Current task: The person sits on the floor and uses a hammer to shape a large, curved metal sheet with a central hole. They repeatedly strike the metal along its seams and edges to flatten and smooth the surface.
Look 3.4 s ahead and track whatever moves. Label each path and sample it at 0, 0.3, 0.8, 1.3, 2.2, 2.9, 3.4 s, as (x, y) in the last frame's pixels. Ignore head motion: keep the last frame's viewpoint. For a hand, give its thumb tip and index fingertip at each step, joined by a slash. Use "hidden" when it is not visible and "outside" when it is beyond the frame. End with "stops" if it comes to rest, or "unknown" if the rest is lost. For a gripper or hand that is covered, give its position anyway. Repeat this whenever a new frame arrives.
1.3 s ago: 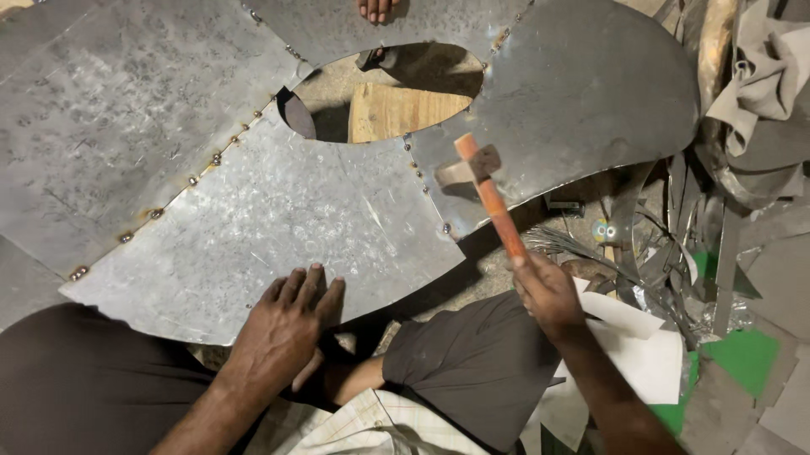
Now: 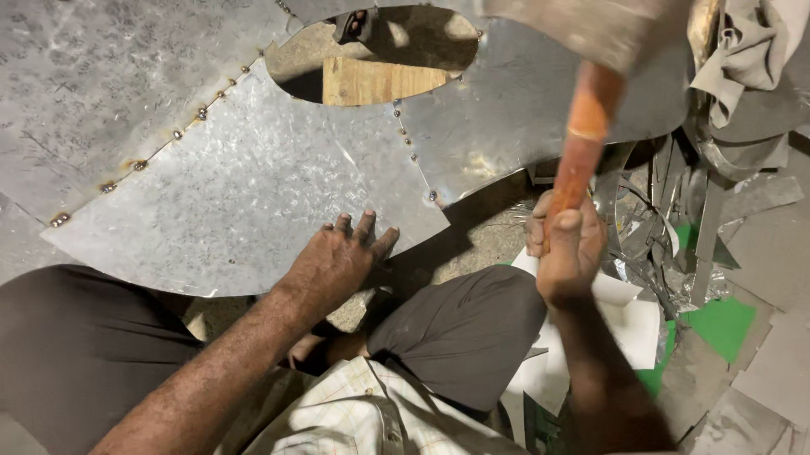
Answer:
hammer with orange handle: (591, 107) (469, 97) (457, 92) (511, 96) (519, 153) (442, 143) (437, 137)
large curved metal sheet with oval hole: (316, 130) (315, 127) (316, 128) (313, 131) (317, 138) (309, 156) (316, 162)
left hand: (352, 263)/(392, 225) (352, 259)/(392, 224) (346, 259)/(391, 223) (330, 265)/(384, 228) (326, 262)/(374, 227) (309, 286)/(366, 245) (316, 279)/(367, 248)
right hand: (553, 215)/(532, 217) (501, 187)/(494, 209) (503, 186)/(498, 208) (521, 197)/(506, 212) (512, 244)/(497, 249) (474, 219)/(470, 237) (470, 217)/(465, 230)

